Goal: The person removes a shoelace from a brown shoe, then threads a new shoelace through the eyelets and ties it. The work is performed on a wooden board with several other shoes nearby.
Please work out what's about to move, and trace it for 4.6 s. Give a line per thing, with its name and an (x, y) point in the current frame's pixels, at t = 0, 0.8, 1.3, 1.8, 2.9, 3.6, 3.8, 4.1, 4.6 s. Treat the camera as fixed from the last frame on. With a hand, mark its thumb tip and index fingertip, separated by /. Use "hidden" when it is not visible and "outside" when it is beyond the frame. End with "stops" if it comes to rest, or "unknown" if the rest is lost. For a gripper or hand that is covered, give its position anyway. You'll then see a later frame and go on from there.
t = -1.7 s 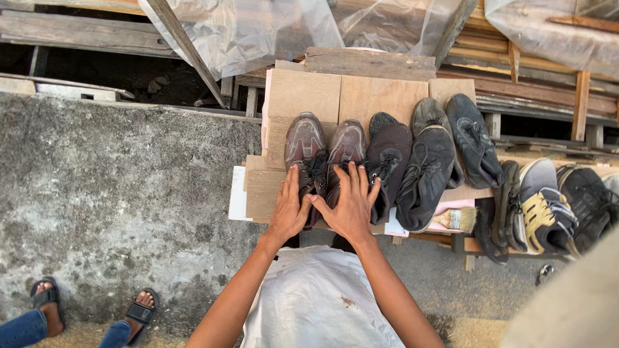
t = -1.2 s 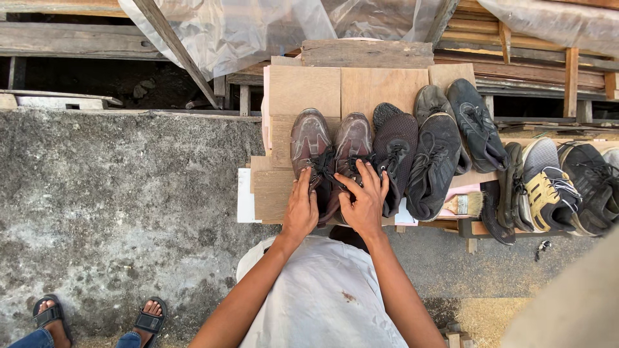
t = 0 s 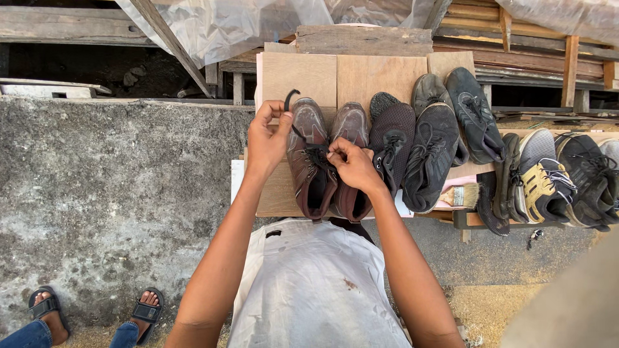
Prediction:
left hand: (289, 116)/(289, 113) (317, 168)/(316, 159) (315, 160)/(312, 157) (316, 158)/(314, 156) (314, 156)/(311, 147) (315, 155)/(308, 146) (316, 157)/(310, 150) (314, 148)/(320, 150) (306, 145)/(313, 151)
right hand: (329, 156)/(332, 155) (339, 154)/(337, 154) (341, 151)/(336, 149) (338, 145)/(334, 146) (327, 160)/(320, 144) (323, 154)/(323, 151) (333, 139)/(330, 138) (334, 139)/(333, 136) (370, 123)/(371, 134)

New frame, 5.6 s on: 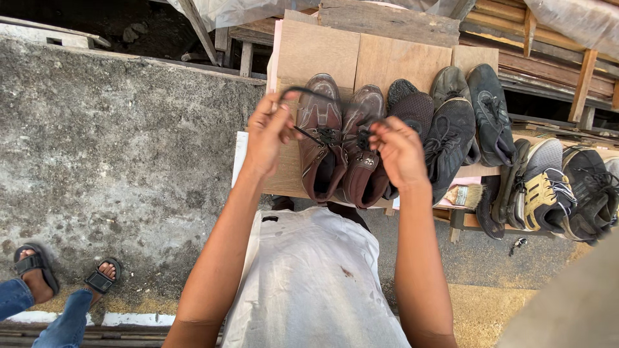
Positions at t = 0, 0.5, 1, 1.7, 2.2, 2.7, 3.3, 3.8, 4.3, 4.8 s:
left hand: (288, 103)/(295, 95) (277, 131)/(259, 146) (326, 146)/(328, 139) (324, 141)/(324, 128) (326, 159)/(319, 131) (322, 159)/(317, 136) (321, 158)/(317, 137) (313, 155)/(315, 144) stops
right hand: (383, 131)/(382, 133) (370, 129)/(380, 119) (348, 149)/(344, 143) (335, 148)/(335, 139) (338, 124)/(339, 127) (345, 127)/(344, 132) (342, 136)/(360, 88) (408, 94)/(432, 72) (331, 143)/(325, 135) (335, 141)/(336, 139)

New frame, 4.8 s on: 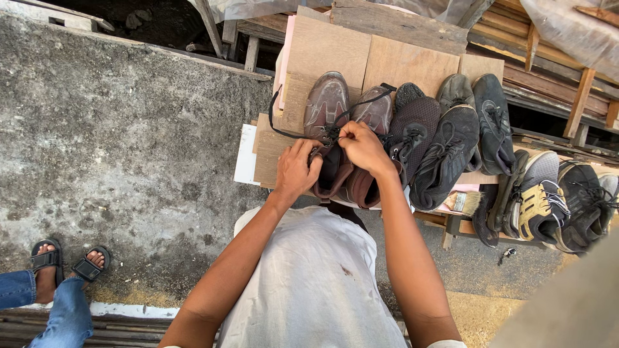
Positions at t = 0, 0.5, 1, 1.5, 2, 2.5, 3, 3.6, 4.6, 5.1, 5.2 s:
black shoelace: (331, 133) (334, 133) (332, 141) (336, 139) (329, 139) (335, 137) (335, 136) (332, 135) (342, 136) stops
left hand: (316, 157)/(319, 145) (325, 164)/(330, 142) (320, 160)/(327, 138) (317, 168)/(323, 143) (319, 165)/(322, 140) (319, 164)/(323, 135) (317, 166)/(318, 133) (317, 167)/(315, 142) (333, 145)/(331, 137) (330, 143)/(332, 135) (338, 146)/(338, 136)
right hand: (341, 141)/(342, 140) (345, 136)/(345, 134) (340, 149)/(340, 143) (365, 136)/(366, 125) (341, 148)/(340, 144) (352, 144)/(346, 133) (376, 126)/(374, 126) (342, 143)/(342, 140) (354, 147)/(351, 147) stops

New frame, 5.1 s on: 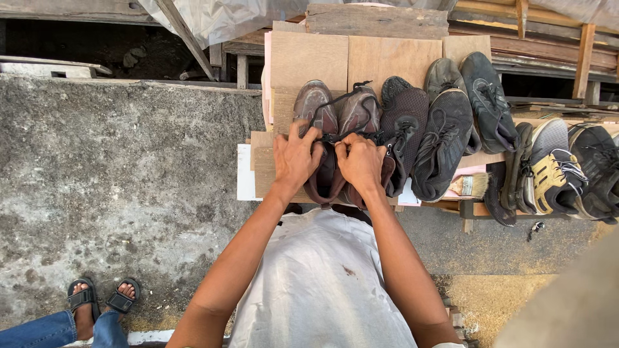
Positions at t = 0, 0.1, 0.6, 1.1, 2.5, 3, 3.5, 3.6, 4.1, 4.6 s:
black shoelace: (328, 137) (330, 137) (328, 138) (324, 138) (315, 136) (307, 141) (315, 134) stops
left hand: (318, 145)/(318, 137) (326, 147)/(324, 137) (325, 148)/(324, 133) (318, 152)/(310, 144) (271, 121)/(274, 123) (222, 136)/(220, 135) (325, 170)/(314, 146) (323, 164)/(313, 146) (311, 155)/(301, 151) (319, 163)/(303, 143)
right hand: (339, 143)/(342, 145) (340, 143)/(342, 146) (339, 143)/(342, 146) (338, 143)/(341, 146) (339, 144)/(343, 147) (336, 142)/(340, 143) (327, 146)/(322, 141) (327, 143)/(323, 139) (329, 139)/(326, 136) (329, 149)/(325, 137)

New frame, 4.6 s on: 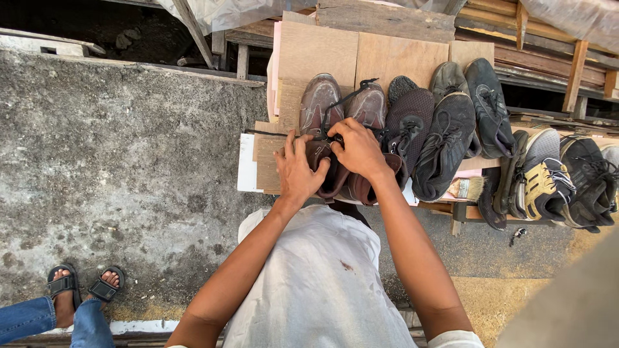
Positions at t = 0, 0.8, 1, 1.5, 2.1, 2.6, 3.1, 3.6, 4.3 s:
right hand: (335, 146)/(331, 134) (344, 143)/(343, 134) (329, 143)/(327, 131) (330, 140)/(329, 134) (340, 137)/(340, 125) (334, 140)/(332, 136) (381, 125)/(381, 113) (333, 140)/(331, 137) (419, 128)/(422, 126)

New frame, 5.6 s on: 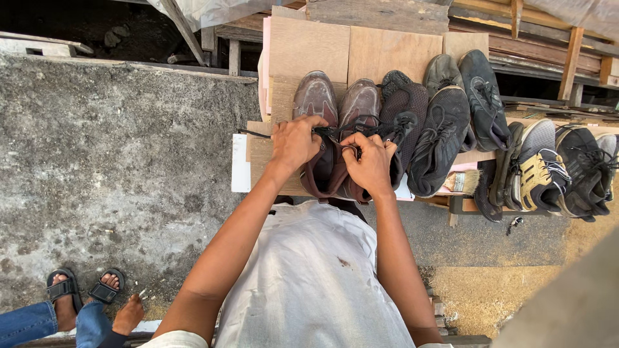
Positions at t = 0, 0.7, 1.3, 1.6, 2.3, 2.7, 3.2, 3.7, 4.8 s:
black shoelace: (326, 131) (323, 131) (316, 132) (325, 129) (314, 135) (329, 134) (331, 134) (301, 136) (313, 127)
left hand: (315, 138)/(324, 124) (310, 133)/(311, 128) (297, 134)/(299, 135) (321, 133)/(322, 122) (279, 118)/(277, 105) (324, 138)/(322, 136) (328, 139)/(325, 134) (240, 128)/(239, 130) (302, 147)/(301, 132)
right hand: (347, 151)/(343, 146) (349, 148)/(346, 145) (348, 149)/(345, 145) (348, 148)/(345, 145) (347, 150)/(345, 145) (349, 150)/(346, 145) (348, 149)/(345, 144) (348, 148)/(345, 144) (337, 136)/(336, 132)

